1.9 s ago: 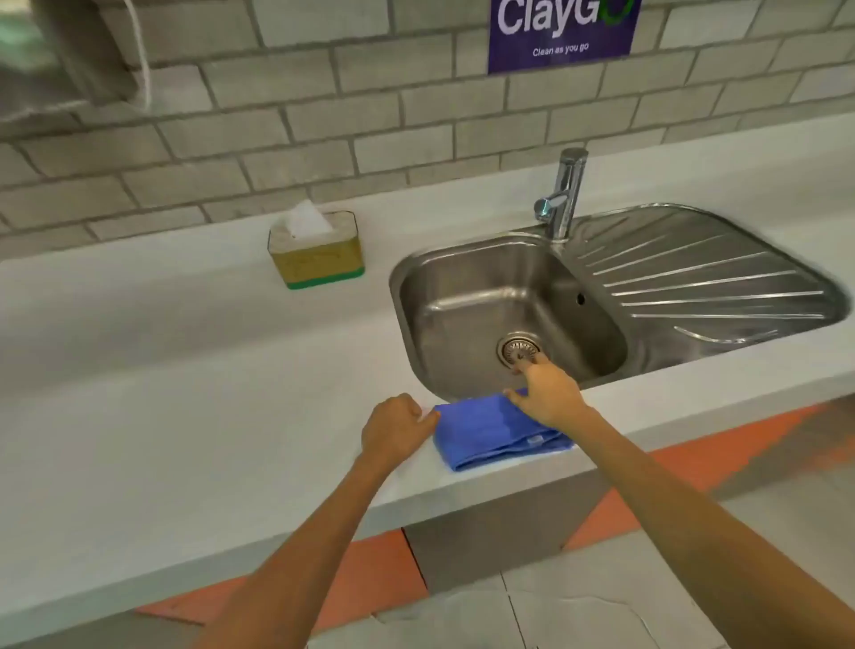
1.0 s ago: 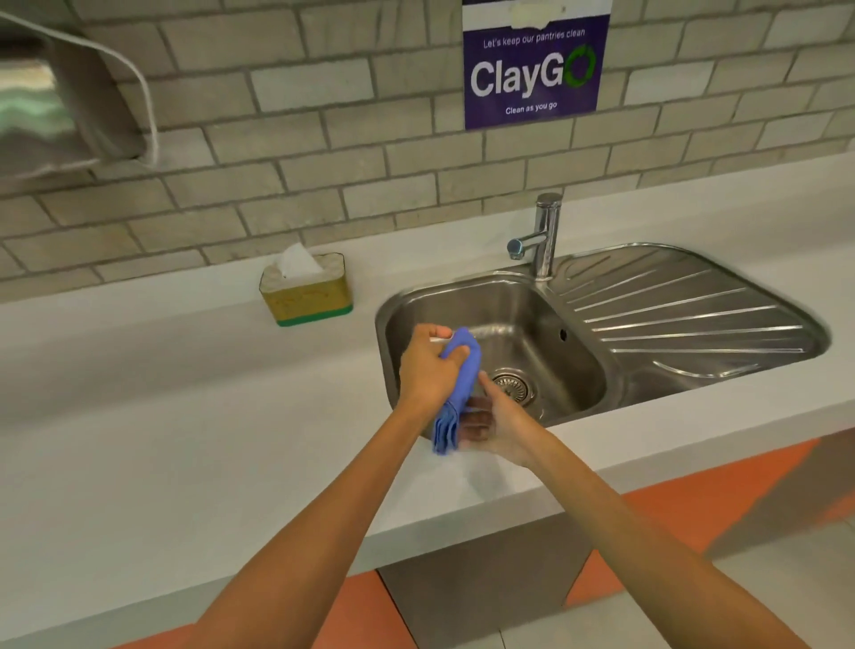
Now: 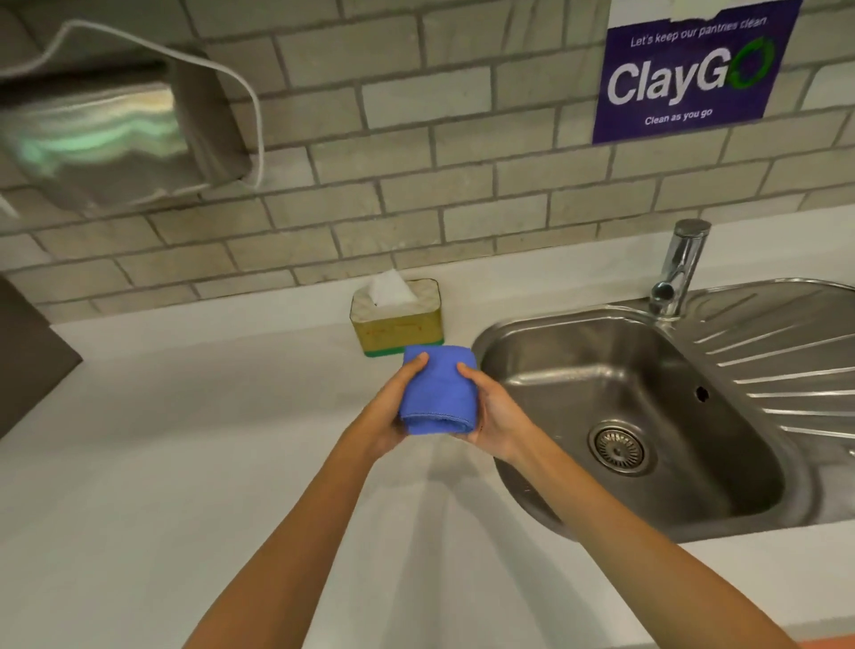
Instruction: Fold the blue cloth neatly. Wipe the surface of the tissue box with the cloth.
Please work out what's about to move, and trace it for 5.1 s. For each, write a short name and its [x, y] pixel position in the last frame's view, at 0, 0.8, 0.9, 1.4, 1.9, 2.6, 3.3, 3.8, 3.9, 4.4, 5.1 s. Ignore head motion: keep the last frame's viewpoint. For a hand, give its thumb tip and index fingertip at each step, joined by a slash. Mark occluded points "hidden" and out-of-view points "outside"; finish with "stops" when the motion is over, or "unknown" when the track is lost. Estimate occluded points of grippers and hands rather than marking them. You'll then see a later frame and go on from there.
blue cloth: [438, 389] [332, 366] [326, 355] [346, 329] [340, 360] [323, 368] [341, 350] [347, 363] [346, 348] [352, 355] [353, 362]
yellow-green tissue box: [397, 317] [397, 317] [397, 317] [399, 314] [400, 347] [395, 373] [399, 360] stops
left hand: [429, 358]/[444, 372] [320, 348]/[338, 350] [318, 335]/[325, 340] [352, 314]/[350, 318] [345, 341]/[349, 346] [327, 346]/[333, 356] [345, 338]/[320, 337] [349, 360]/[326, 336] [357, 348]/[336, 321] [368, 365]/[356, 327] [376, 364]/[361, 341]
right hand: [452, 366]/[433, 372] [445, 315]/[449, 323] [443, 307]/[450, 312] [432, 310]/[435, 312] [437, 342]/[446, 342] [429, 335]/[442, 355] [423, 328]/[422, 343] [423, 326]/[422, 339] stops

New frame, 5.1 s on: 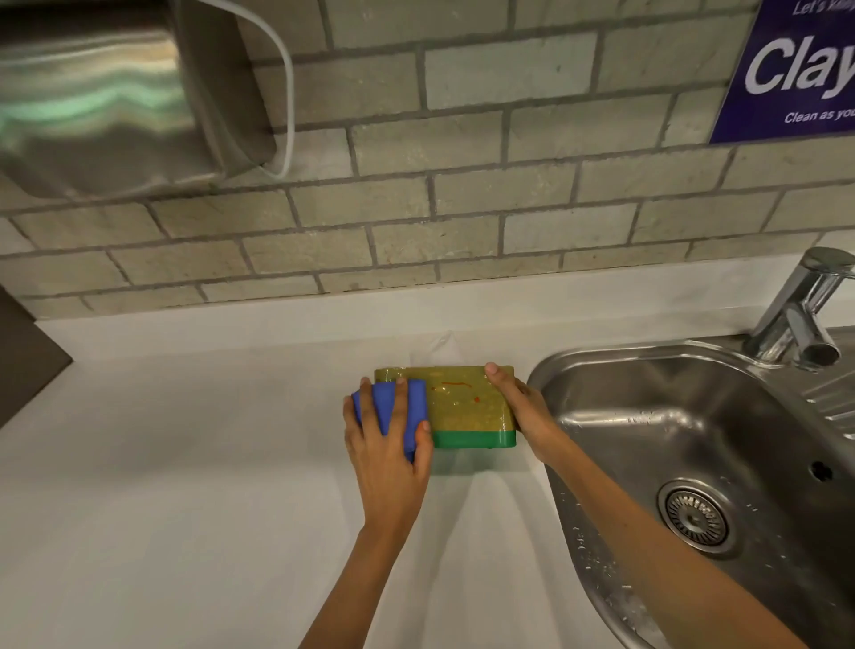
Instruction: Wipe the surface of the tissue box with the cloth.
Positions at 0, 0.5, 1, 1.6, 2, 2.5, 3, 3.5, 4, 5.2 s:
blue cloth: [393, 412] [404, 393] [402, 408] [412, 401] [407, 417] [445, 423] [464, 426] [433, 412] [436, 392] [397, 408]
left hand: [423, 420]/[403, 383] [430, 396]/[415, 364] [421, 409]/[402, 374] [428, 402]/[414, 371] [419, 416]/[408, 381] [463, 425]/[453, 399] [488, 430]/[474, 402] [450, 420]/[439, 383] [455, 387]/[440, 360] [426, 395]/[383, 394]
right hand: [484, 368]/[480, 375] [492, 367]/[486, 379] [487, 365]/[479, 383] [487, 365]/[480, 383] [494, 364]/[485, 382] [491, 365]/[482, 385] [491, 362]/[479, 391] [490, 361]/[481, 389] [488, 363]/[483, 388] [460, 419]/[478, 385]

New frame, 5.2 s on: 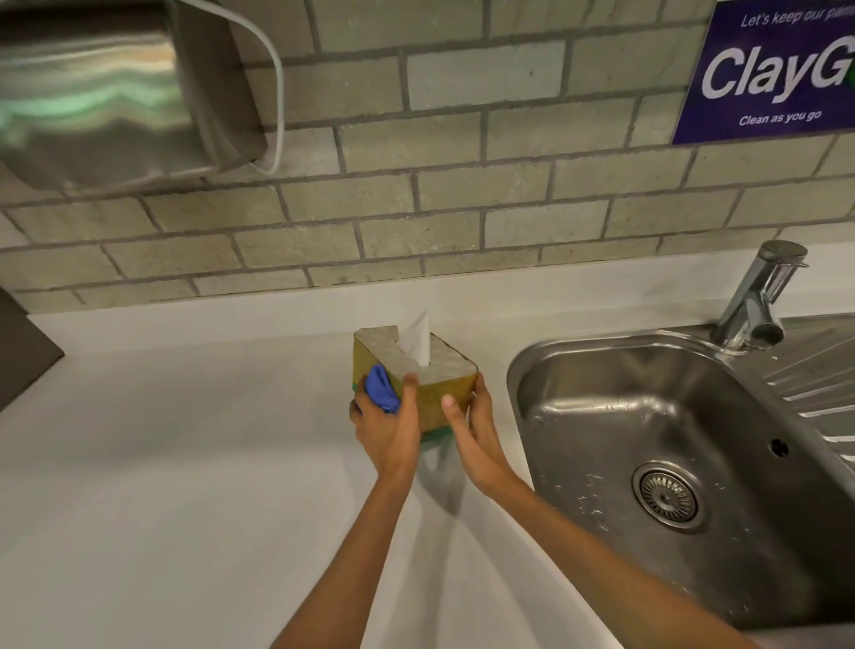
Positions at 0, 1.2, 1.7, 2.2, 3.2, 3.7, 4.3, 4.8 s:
blue cloth: [382, 389] [368, 391] [392, 410] [385, 411] [380, 389] [395, 378] [404, 380] [403, 391]
yellow-green tissue box: [415, 381] [427, 376] [430, 374] [440, 381] [447, 390] [447, 385] [442, 384] [438, 383]
left hand: [409, 376]/[370, 377] [385, 376]/[365, 379] [359, 378]/[394, 389] [370, 399]/[373, 391] [369, 357]/[377, 357] [419, 380]/[405, 348] [422, 389]/[412, 359] [433, 394]/[422, 370]
right hand: [441, 397]/[459, 367] [488, 398]/[507, 370] [485, 341]/[480, 338] [483, 370]/[492, 375] [480, 344]/[482, 356] [482, 349]/[467, 367] stops

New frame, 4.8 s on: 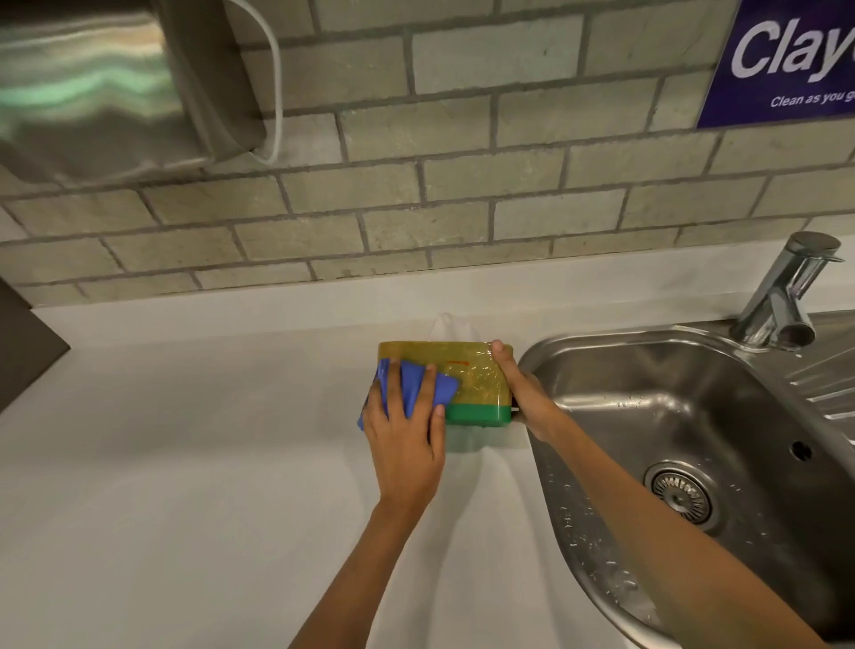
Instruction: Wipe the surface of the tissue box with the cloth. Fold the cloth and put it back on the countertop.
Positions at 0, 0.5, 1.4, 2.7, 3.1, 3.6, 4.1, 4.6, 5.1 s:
blue cloth: [407, 392] [421, 395] [427, 366] [410, 372] [414, 378] [402, 389] [405, 412] [389, 394] [438, 468]
left hand: [438, 396]/[427, 370] [455, 400]/[445, 368] [452, 369]/[436, 334] [428, 366]/[416, 336] [430, 375]/[418, 344] [428, 373]/[395, 376] [404, 397]/[398, 402] [392, 393]/[383, 390] [414, 423]/[452, 438]
right hand: [489, 343]/[473, 369] [483, 344]/[466, 374] [488, 341]/[466, 369] [484, 348]/[476, 373] [494, 341]/[487, 362] [454, 363]/[489, 361] [448, 402]/[475, 395] [447, 415]/[458, 397] [437, 468]/[444, 434]

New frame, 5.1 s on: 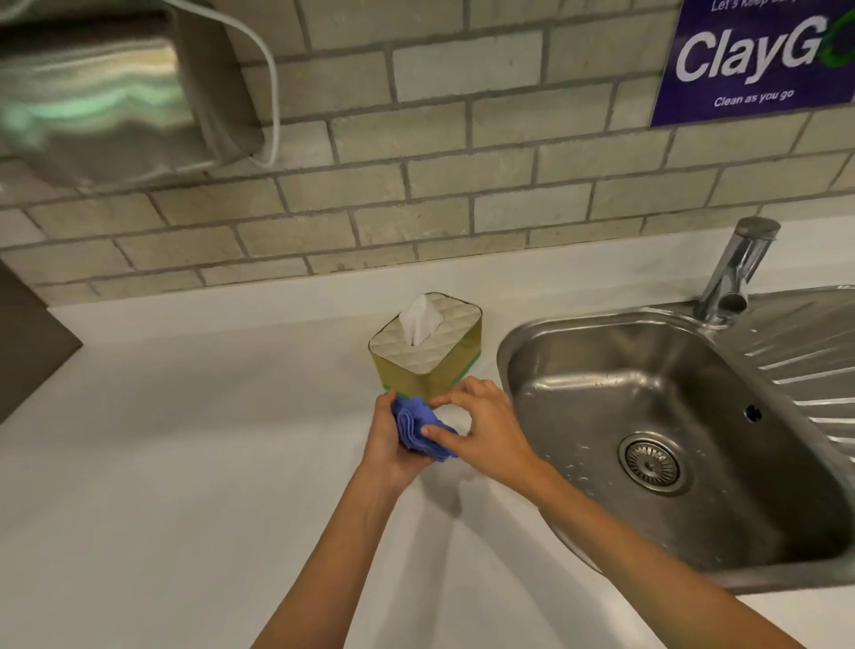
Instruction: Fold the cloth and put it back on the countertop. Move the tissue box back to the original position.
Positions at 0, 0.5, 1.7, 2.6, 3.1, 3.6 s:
blue cloth: [422, 428] [518, 440] [667, 629] [656, 634] [656, 634] hidden
left hand: [401, 391]/[434, 402] [499, 459]/[502, 447] [598, 579]/[559, 577] [485, 449]/[466, 444] [413, 372]/[393, 384] [395, 342]/[385, 346]
right hand: [420, 425]/[427, 398] [553, 388]/[551, 394] [743, 612]/[736, 552] [609, 457]/[604, 435] [498, 361]/[508, 360] [470, 329]/[493, 318]

